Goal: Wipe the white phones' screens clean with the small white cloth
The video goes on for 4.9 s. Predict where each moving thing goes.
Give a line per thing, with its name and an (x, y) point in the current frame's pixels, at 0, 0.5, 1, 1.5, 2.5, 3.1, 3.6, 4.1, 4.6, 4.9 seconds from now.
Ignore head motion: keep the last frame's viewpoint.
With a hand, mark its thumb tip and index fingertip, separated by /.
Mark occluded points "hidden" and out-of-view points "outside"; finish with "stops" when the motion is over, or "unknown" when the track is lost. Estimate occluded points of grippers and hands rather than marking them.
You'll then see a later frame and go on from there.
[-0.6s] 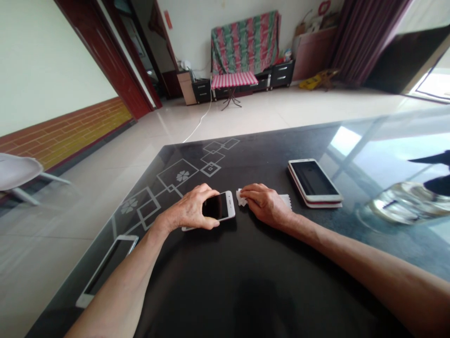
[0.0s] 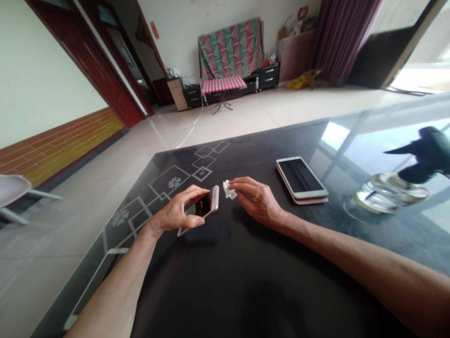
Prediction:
white smartphone: (200, 209) (208, 219) (208, 220) (206, 219) (206, 217) (202, 211) (205, 202) (227, 202) (226, 202) (214, 201)
small white cloth: (233, 191) (236, 192) (250, 207) (253, 207) (240, 242) (246, 249) stops
left hand: (203, 220)/(212, 195) (212, 233)/(220, 205) (209, 234)/(214, 203) (196, 229)/(186, 207) (196, 228)/(187, 207) (188, 219)/(182, 206) (204, 216)/(205, 203) (216, 205)/(212, 193) (215, 205)/(215, 195) (204, 204)/(205, 193)
right hand: (237, 191)/(228, 190) (239, 191)/(230, 191) (235, 212)/(224, 213) (232, 214)/(222, 215) (234, 247)/(219, 246) (213, 226)/(209, 200) (209, 218)/(218, 198) (241, 197)/(234, 197) (243, 203)/(238, 199) (237, 207)/(228, 202)

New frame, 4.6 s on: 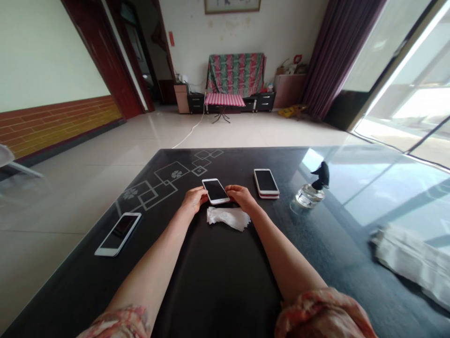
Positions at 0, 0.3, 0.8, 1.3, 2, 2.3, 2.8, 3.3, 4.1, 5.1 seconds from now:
white smartphone: (216, 191) (208, 189) (204, 196) (202, 198) (197, 198) (202, 190) (204, 186) (203, 183) (244, 169) (267, 178)
left hand: (208, 192)/(208, 186) (200, 191)/(201, 183) (197, 193)/(198, 186) (198, 197)/(200, 186) (193, 206)/(201, 186) (191, 195)/(193, 182) (198, 194)/(197, 186) (199, 191)/(196, 187) (239, 176)/(238, 171) (261, 187)/(262, 183)
right hand: (227, 192)/(224, 190) (223, 194)/(218, 190) (224, 194)/(217, 189) (221, 197)/(215, 189) (223, 198)/(214, 188) (224, 199)/(215, 187) (224, 197)/(214, 189) (224, 197)/(214, 188) (262, 187)/(257, 177) (282, 193)/(278, 187)

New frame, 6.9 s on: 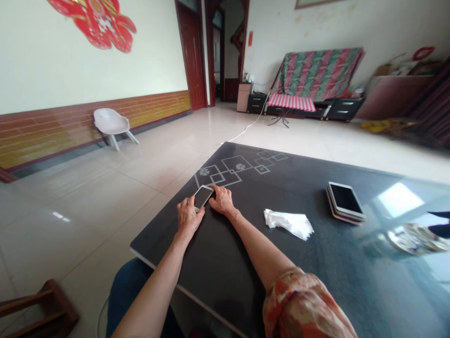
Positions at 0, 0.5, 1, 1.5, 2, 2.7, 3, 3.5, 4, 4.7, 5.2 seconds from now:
white smartphone: (200, 199) (223, 196) (273, 198) (277, 200) stops
small white cloth: (288, 223) (288, 223) (288, 223) (288, 223) (288, 223) (299, 219) (306, 220) (296, 202) (297, 202) (295, 206) (296, 197)
left hand: (202, 206)/(196, 196) (224, 205)/(218, 192) (271, 205)/(267, 192) (277, 210)/(273, 194) (274, 211)/(275, 194) (277, 211)/(274, 194) (279, 212)/(275, 194) (277, 212)/(276, 196) (273, 212)/(272, 203) stops
right hand: (212, 197)/(211, 186) (236, 194)/(234, 183) (288, 203)/(284, 192) (292, 204)/(289, 194) (292, 205)/(290, 193) (297, 222)/(290, 217) (299, 224)/(291, 219) (287, 204)/(279, 199) (286, 203)/(280, 200) (282, 207)/(277, 205) (283, 195)/(278, 194)

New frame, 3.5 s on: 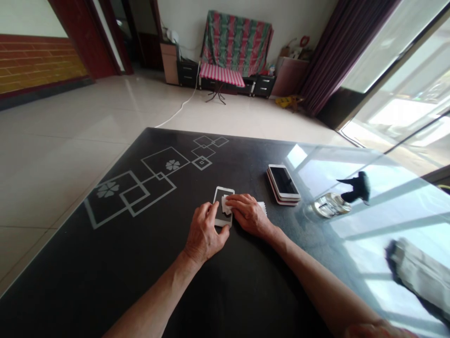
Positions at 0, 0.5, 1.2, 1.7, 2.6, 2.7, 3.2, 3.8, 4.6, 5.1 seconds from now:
small white cloth: (243, 207) (245, 207) (244, 213) (244, 198) (236, 195) (235, 194) (242, 217) (237, 197) (240, 214) (240, 214)
left hand: (225, 224)/(221, 204) (221, 226)/(218, 214) (222, 225)/(216, 213) (223, 224)/(216, 215) (223, 225)/(216, 215) (223, 225)/(216, 215) (220, 223)/(217, 219) (219, 224)/(216, 218) (212, 223)/(216, 218) (211, 224)/(217, 219)
right hand: (234, 208)/(225, 205) (233, 208)/(226, 205) (229, 215)/(223, 215) (228, 196)/(223, 196) (220, 194)/(215, 193) (220, 193)/(215, 192) (224, 217)/(217, 215) (222, 193)/(217, 192) (223, 211)/(214, 209) (223, 214)/(213, 210)

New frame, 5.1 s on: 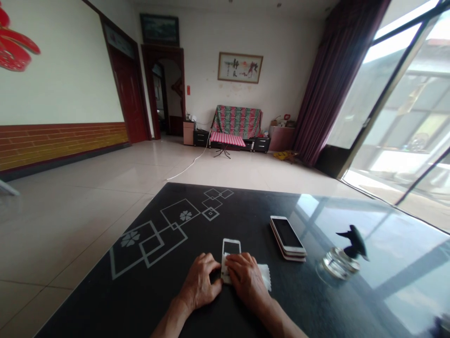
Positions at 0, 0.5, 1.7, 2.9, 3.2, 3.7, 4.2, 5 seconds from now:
small white cloth: (247, 270) (245, 264) (253, 254) (253, 257) (254, 261) (257, 290) (249, 253) (249, 256)
right hand: (229, 268)/(220, 263) (229, 260)/(222, 259) (241, 252)/(234, 250) (241, 252)/(236, 252) (241, 258)/(236, 257) (245, 285)/(237, 283) (238, 246)/(233, 245) (237, 248)/(233, 248)

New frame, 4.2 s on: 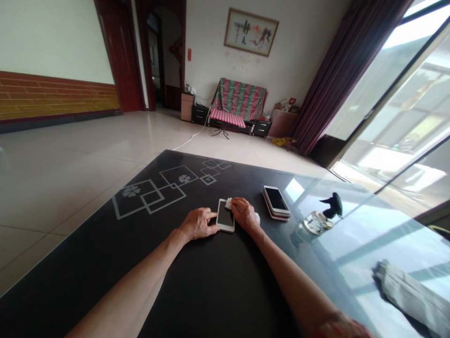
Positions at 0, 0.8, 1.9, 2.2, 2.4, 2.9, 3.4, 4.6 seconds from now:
small white cloth: (242, 210) (242, 212) (239, 211) (238, 211) (238, 218) (238, 213) (235, 208) (231, 207)
right hand: (233, 204)/(229, 204) (232, 206)/(228, 206) (229, 205)/(225, 204) (228, 205)/(224, 204) (227, 214)/(223, 214) (228, 208)/(223, 207) (225, 204)/(221, 204) (220, 207)/(213, 205)

